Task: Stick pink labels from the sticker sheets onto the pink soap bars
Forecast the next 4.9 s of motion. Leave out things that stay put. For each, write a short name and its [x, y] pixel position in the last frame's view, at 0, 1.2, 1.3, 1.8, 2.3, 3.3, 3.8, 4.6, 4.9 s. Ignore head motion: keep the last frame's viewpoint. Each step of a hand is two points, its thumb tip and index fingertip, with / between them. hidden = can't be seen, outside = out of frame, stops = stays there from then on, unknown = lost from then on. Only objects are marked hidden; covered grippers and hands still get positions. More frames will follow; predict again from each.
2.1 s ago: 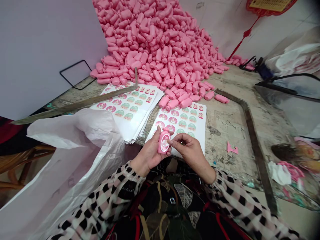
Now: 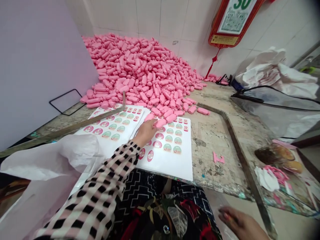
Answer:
pink soap bar: [161, 123] [144, 169] [144, 168] [143, 170] [147, 179] [156, 158] [157, 158] [163, 163] [195, 176]
pink oval label: [150, 155] [150, 155] [150, 155] [150, 155] [150, 157] [160, 156] [159, 157] [165, 164] [195, 180]
left hand: [159, 130]/[160, 124] [149, 169]/[151, 158] [149, 169]/[151, 158] [148, 170]/[149, 158] [151, 180]/[156, 162] [156, 139]/[171, 144] [156, 138]/[170, 144] [164, 149]/[172, 151] [176, 169]/[180, 159]

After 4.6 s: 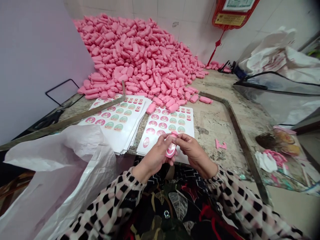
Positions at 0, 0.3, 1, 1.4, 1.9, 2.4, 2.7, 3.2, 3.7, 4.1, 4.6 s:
pink soap bar: [171, 147] [200, 160] hidden hidden hidden hidden hidden hidden hidden hidden hidden
pink soap bar: [174, 108] [174, 108] [174, 108] [170, 111] [156, 158] [141, 157] [147, 161] [149, 162] [149, 162] [145, 165] [159, 145]
pink oval label: [171, 149] [200, 163] hidden hidden hidden hidden hidden hidden hidden hidden hidden
pink oval label: [146, 142] [146, 142] [146, 142] [146, 142] [146, 142] [146, 142] [146, 142] [146, 142] [146, 143] [149, 138] [161, 145]
left hand: [170, 135]/[177, 137] [181, 154]/[184, 145] [166, 143]/[168, 136] [167, 144]/[170, 137] [156, 143]/[164, 148] [147, 158]/[146, 151] [146, 162]/[150, 150] [146, 164]/[151, 150] [146, 165]/[151, 149] [146, 165]/[148, 151] [154, 132]/[166, 133]
right hand: [172, 139]/[174, 143] [202, 157]/[200, 156] [192, 134]/[190, 135] [174, 114]/[172, 111] [163, 160]/[157, 146] [154, 139]/[155, 141] [152, 139]/[155, 140] [152, 141]/[154, 143] [149, 140]/[152, 143] [151, 136]/[157, 138] [167, 144]/[170, 145]

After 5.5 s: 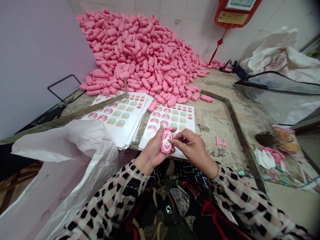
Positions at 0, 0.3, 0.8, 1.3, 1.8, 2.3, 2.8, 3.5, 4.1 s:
pink soap bar: [166, 141] [168, 142] [174, 143] [212, 162] hidden hidden hidden hidden hidden
pink soap bar: [171, 101] [171, 101] [171, 101] [171, 101] [171, 101] [171, 101] [171, 104] [174, 150] [151, 173]
pink oval label: [167, 142] [168, 143] [174, 145] [211, 165] hidden hidden hidden hidden hidden
left hand: [164, 126]/[175, 129] [164, 127]/[175, 131] [172, 133]/[177, 136] [186, 141]/[185, 140] [177, 137]/[177, 135] [169, 139]/[170, 134] [169, 140]/[171, 135] [177, 135]/[179, 132] [162, 162]/[161, 163]
right hand: [172, 141]/[175, 142] [175, 136]/[177, 137] [177, 135]/[177, 141] [212, 163]/[209, 156] [226, 196]/[221, 185] [182, 115]/[183, 117] [170, 100]/[175, 98] [179, 144]/[175, 135] [182, 163]/[173, 149]

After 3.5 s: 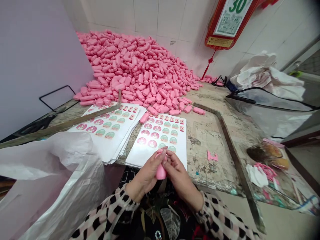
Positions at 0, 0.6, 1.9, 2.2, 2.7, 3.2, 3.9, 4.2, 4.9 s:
pink soap bar: [161, 167] [134, 194] [141, 188] [134, 192] [106, 170] [118, 173] [122, 162] [119, 167] [114, 166]
sticker sheet: [159, 140] [159, 144] [161, 154] [167, 152] [123, 134] [126, 134] [128, 132] [126, 132] [121, 129]
left hand: [163, 151]/[167, 147] [146, 181]/[147, 181] [154, 171]/[155, 162] [150, 185]/[151, 165] [119, 168]/[122, 147] [124, 155]/[130, 149] [124, 146]/[129, 143] [122, 148]/[124, 147] [114, 150]/[115, 145]
right hand: [165, 161]/[163, 150] [170, 181]/[162, 165] [187, 145]/[188, 141] [189, 145]/[189, 137] [159, 117]/[159, 110] [154, 120]/[156, 116] [150, 124]/[151, 121] [149, 126]/[151, 119] [141, 129]/[142, 123]

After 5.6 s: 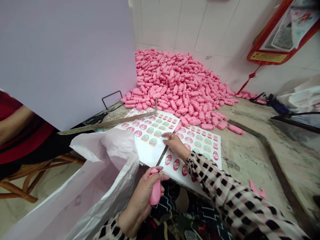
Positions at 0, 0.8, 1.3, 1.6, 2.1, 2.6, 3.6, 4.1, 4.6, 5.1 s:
pink soap bar: [155, 188] [157, 193] [178, 184] [214, 178] [217, 165] stops
pink oval label: hidden hidden [217, 154] [217, 154] [217, 154] [217, 154] [217, 154] [217, 154] [218, 155] [225, 151]
left hand: [163, 172]/[161, 168] [168, 178]/[165, 172] [188, 176]/[188, 172] [220, 183]/[221, 179] [223, 172]/[222, 162] [221, 172]/[221, 161] [221, 172]/[221, 161] [221, 173]/[223, 162] [220, 175]/[222, 163] [223, 176]/[224, 164]
right hand: [164, 141]/[162, 137] [198, 159]/[195, 150] [229, 182]/[225, 180] [232, 173]/[228, 172] [227, 155]/[225, 156] [225, 155]/[224, 156] [225, 156]/[224, 156] [223, 155]/[223, 159] [222, 154]/[224, 157] [231, 151]/[234, 155]

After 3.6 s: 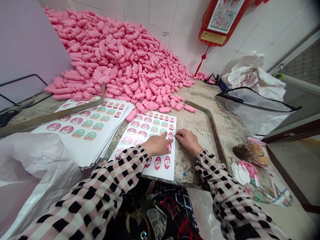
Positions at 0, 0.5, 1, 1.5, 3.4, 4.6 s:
pink soap bar: [169, 147] [169, 147] [169, 148] [168, 148] [151, 155] [193, 189]
pink oval label: [170, 136] [170, 136] [171, 136] [174, 132] hidden [194, 194]
left hand: [172, 152]/[173, 141] [171, 153]/[175, 142] [171, 155]/[174, 143] [172, 155]/[175, 144] [152, 136]/[163, 139] [191, 211]/[188, 178]

